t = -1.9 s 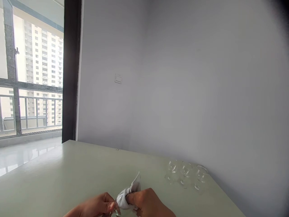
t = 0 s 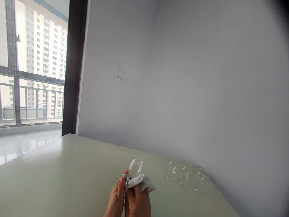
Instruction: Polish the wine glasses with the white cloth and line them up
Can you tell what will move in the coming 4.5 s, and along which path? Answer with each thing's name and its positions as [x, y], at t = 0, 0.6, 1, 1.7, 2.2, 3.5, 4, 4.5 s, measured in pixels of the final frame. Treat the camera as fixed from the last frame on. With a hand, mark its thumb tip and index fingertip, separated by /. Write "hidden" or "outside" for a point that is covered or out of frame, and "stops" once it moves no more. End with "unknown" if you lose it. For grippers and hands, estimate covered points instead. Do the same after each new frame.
white cloth: [140, 182] [137, 181] [137, 186] [132, 187] [134, 181] hidden hidden [132, 203]
clear wine glass: [134, 172] [133, 176] [127, 171] [119, 172] [120, 173] [131, 175] [157, 169] [160, 167]
left hand: [124, 176]/[131, 172] [132, 179]/[133, 174] [128, 174]/[131, 177] [123, 172]/[123, 184] [131, 183]/[129, 188] [134, 181]/[133, 178] unknown
right hand: [128, 193]/[123, 182] [140, 176]/[134, 176] [130, 185]/[128, 196] [125, 201]/[120, 197] [129, 195]/[125, 191] [131, 191]/[129, 190] [153, 178]/[151, 179] [156, 171]/[157, 175]

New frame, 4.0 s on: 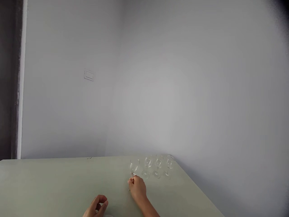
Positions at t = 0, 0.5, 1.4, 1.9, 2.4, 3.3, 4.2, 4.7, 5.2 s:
white cloth: hidden outside outside outside outside [122, 201] [110, 215] [115, 211] [116, 212]
clear wine glass: hidden hidden hidden hidden outside [101, 200] [107, 212] [109, 208] [117, 199]
right hand: [131, 181]/[129, 182] [134, 172]/[136, 175] outside unknown

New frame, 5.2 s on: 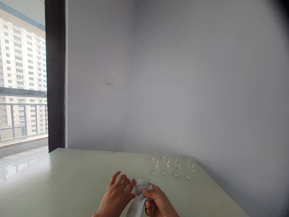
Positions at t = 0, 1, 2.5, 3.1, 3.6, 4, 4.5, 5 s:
white cloth: [139, 199] [141, 199] [138, 198] [137, 196] [136, 195] [138, 193] [133, 202] [134, 203]
clear wine glass: [139, 187] [136, 200] [142, 212] [138, 182] [131, 181] [131, 182] [120, 180] [120, 184]
left hand: [131, 191]/[136, 181] [132, 205]/[127, 210] outside [134, 196]/[135, 211] [127, 185]/[133, 185] [133, 190]/[135, 185] [125, 184]/[126, 191] [127, 188]/[126, 194]
right hand: [141, 187]/[140, 187] outside/[136, 213] [147, 187]/[147, 203] unknown

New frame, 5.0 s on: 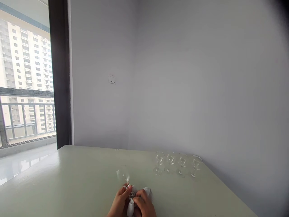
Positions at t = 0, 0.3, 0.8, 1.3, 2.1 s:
white cloth: [139, 199] [140, 200] [144, 197] [139, 202] [146, 196]
clear wine glass: [125, 180] [124, 180] [126, 184] [121, 185] [122, 183]
left hand: [132, 185]/[130, 190] [132, 184]/[134, 189] [135, 183]/[137, 186] [133, 185]/[132, 188] [134, 184]/[133, 187]

